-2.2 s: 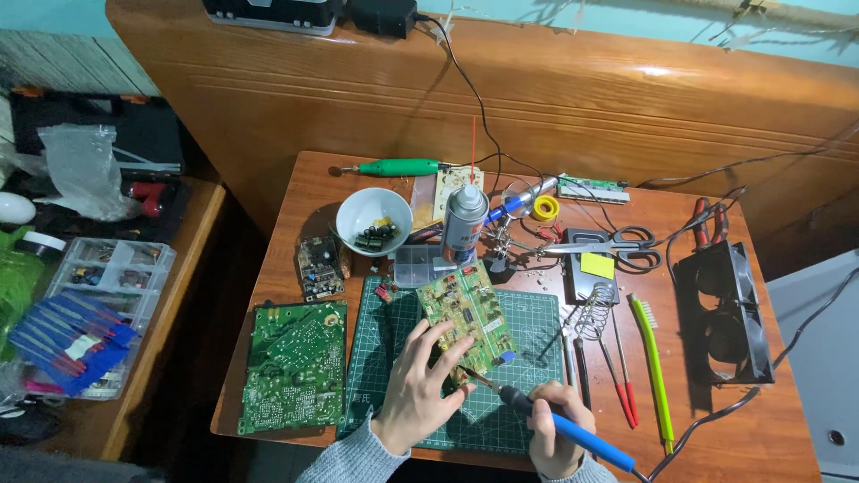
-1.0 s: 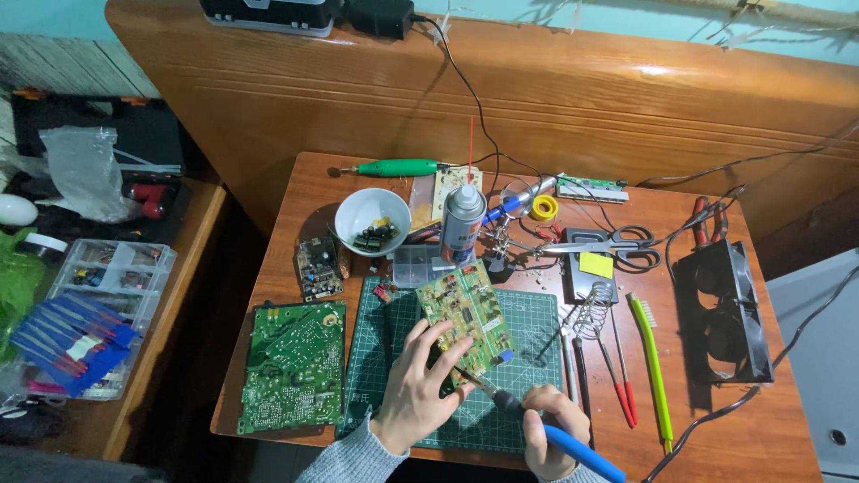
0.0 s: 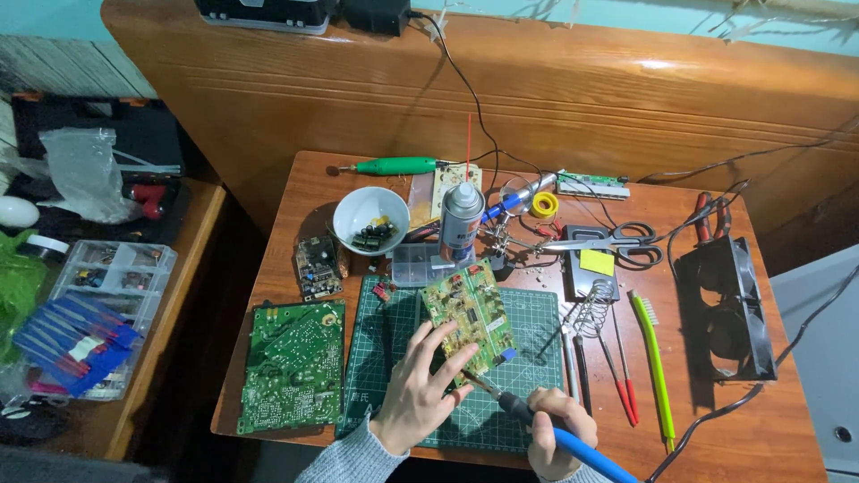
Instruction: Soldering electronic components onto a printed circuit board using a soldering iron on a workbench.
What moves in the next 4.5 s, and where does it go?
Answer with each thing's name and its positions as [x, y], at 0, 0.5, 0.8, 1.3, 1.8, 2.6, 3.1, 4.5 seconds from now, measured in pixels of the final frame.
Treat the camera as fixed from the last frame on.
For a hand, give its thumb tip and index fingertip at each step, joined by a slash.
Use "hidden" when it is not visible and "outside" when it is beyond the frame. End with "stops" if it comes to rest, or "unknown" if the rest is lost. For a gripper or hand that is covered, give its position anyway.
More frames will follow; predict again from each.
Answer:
blue-handled soldering iron: [550, 431] [546, 430] [544, 431] [541, 434] [537, 435] [551, 437] [566, 429] [596, 370]
yellow-green circuit board with components: [467, 321] [469, 322] [468, 321] [467, 320] [467, 320] [466, 320] [483, 341] [492, 334]
left hand: [468, 384]/[472, 343] [467, 381]/[473, 344] [469, 384]/[472, 344] [469, 385]/[471, 342] [469, 384]/[470, 340] [474, 391]/[469, 337] [483, 413]/[470, 338] [468, 304]/[464, 296]
right hand: [538, 412]/[533, 413] [535, 411]/[533, 417] [533, 413]/[529, 415] [529, 414]/[524, 413] [526, 415]/[521, 414] [543, 424]/[533, 416] [569, 417]/[561, 409] [578, 344]/[572, 361]

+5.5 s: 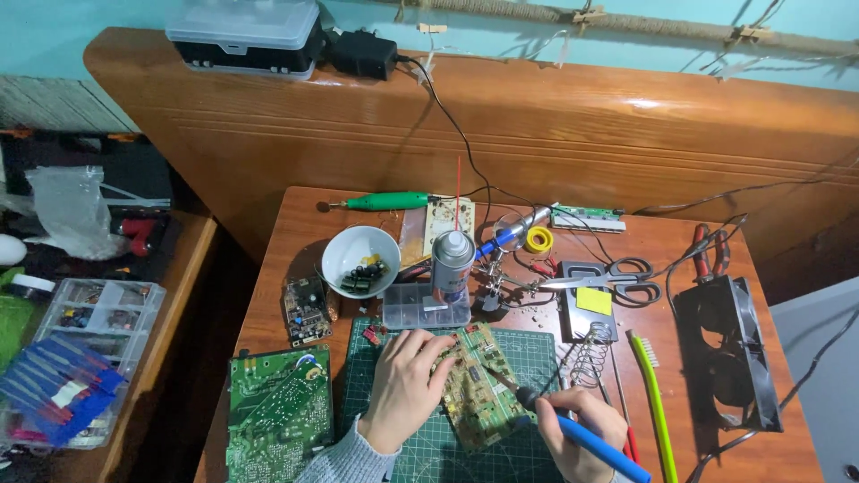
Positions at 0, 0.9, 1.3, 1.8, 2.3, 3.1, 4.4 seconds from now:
left hand: [451, 358]/[449, 340] [452, 362]/[458, 349] [451, 363]/[460, 351] [451, 368]/[462, 340] [457, 368]/[463, 339] [482, 385]/[474, 348] [473, 378]/[474, 350]
right hand: [539, 398]/[542, 407] [535, 404]/[543, 421] [523, 403]/[527, 416] [543, 401]/[550, 424] [534, 408]/[540, 423] [533, 410]/[540, 429] [535, 407]/[539, 422]

